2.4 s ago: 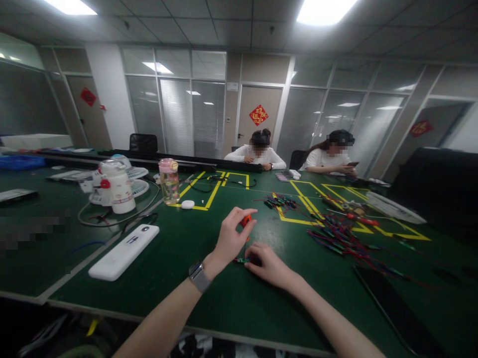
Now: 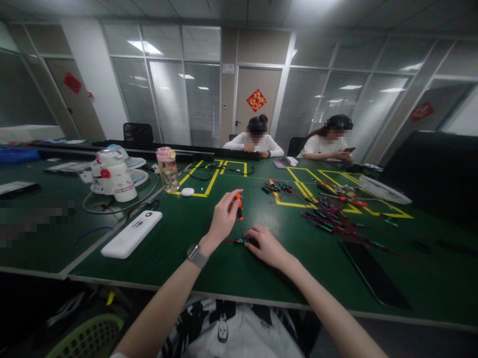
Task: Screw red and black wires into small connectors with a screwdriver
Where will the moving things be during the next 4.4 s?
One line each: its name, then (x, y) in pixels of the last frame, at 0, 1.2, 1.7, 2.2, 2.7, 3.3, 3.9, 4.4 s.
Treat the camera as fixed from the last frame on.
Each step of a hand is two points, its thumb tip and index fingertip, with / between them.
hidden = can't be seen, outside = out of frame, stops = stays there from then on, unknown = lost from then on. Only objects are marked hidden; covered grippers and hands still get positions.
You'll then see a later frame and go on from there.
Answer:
orange-handled screwdriver: (240, 209) (252, 208) (246, 204) (245, 204) (248, 204) (245, 201) stops
small green connector with red and black wires: (242, 241) (243, 229) stops
left hand: (239, 200)/(244, 191) (256, 196)/(265, 192) (254, 196)/(257, 191) (253, 195)/(257, 192) (254, 197)/(260, 191) (247, 194)/(252, 188) (249, 196)/(252, 187) (242, 194)/(248, 185)
right hand: (247, 244)/(244, 240) (246, 232)/(246, 230) stops

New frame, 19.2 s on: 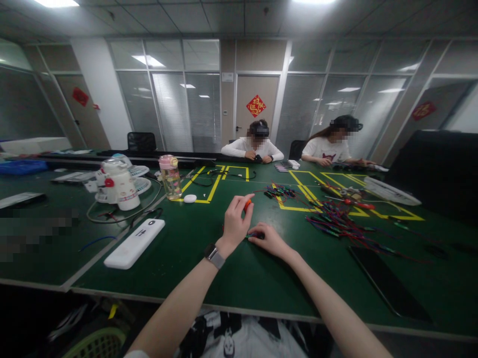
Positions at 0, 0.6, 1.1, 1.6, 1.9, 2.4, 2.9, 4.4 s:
left hand: (251, 204)/(255, 195) (248, 204)/(255, 194) (248, 205)/(255, 192) (256, 205)/(257, 199) (250, 203)/(258, 192) (249, 201)/(256, 192) (258, 202)/(256, 199) (267, 191)/(275, 197)
right hand: (250, 239)/(247, 236) (251, 238)/(247, 235) (251, 238)/(247, 236) (250, 238)/(247, 235) (250, 238)/(247, 235) (250, 238)/(247, 235) (250, 232)/(248, 220) (251, 206)/(248, 204)

